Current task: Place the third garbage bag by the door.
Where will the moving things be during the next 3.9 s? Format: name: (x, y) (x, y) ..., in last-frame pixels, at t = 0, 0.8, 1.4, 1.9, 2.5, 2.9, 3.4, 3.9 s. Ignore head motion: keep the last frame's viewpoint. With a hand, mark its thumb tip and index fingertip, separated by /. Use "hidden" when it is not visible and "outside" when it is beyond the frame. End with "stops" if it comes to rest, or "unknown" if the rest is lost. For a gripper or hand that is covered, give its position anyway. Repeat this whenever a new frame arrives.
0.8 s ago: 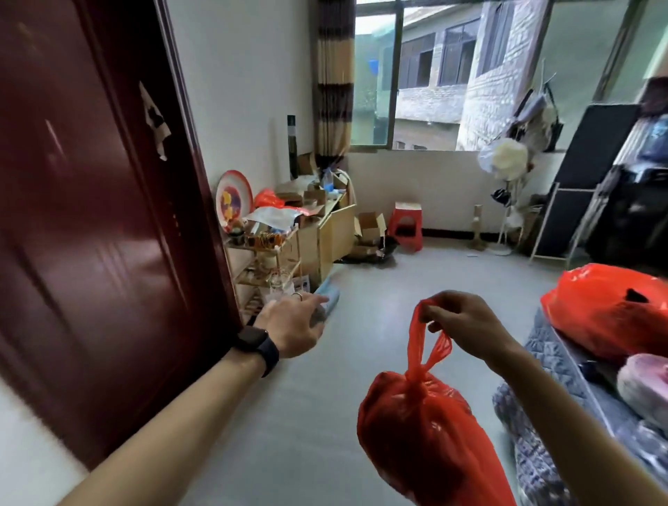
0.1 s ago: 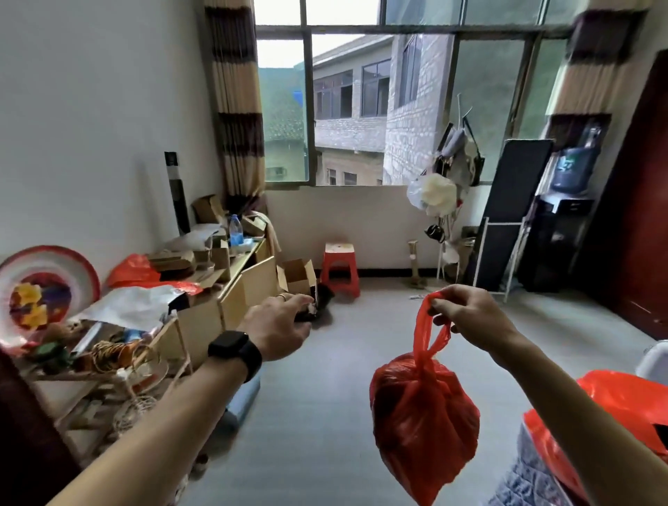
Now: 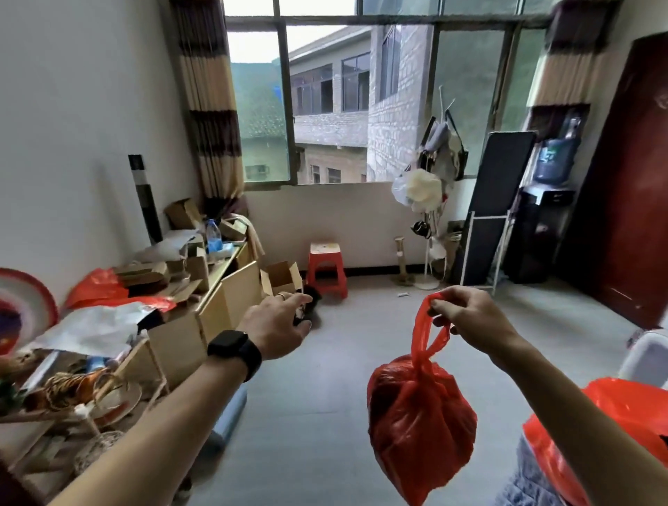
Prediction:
tied red garbage bag: (421, 423) (489, 254) (540, 238) (587, 244) (622, 248) (659, 268) outside (659, 321)
left hand: (313, 319)/(313, 292) (433, 224)/(434, 216) (517, 217)/(522, 214) (558, 223)/(562, 222) (605, 234)/(610, 236) (648, 246)/(654, 247) outside outside
right hand: (433, 300)/(428, 303) (503, 219)/(499, 221) (568, 216)/(564, 217) (603, 233)/(599, 233) (640, 246)/(636, 244) (666, 266)/(667, 269) outside outside

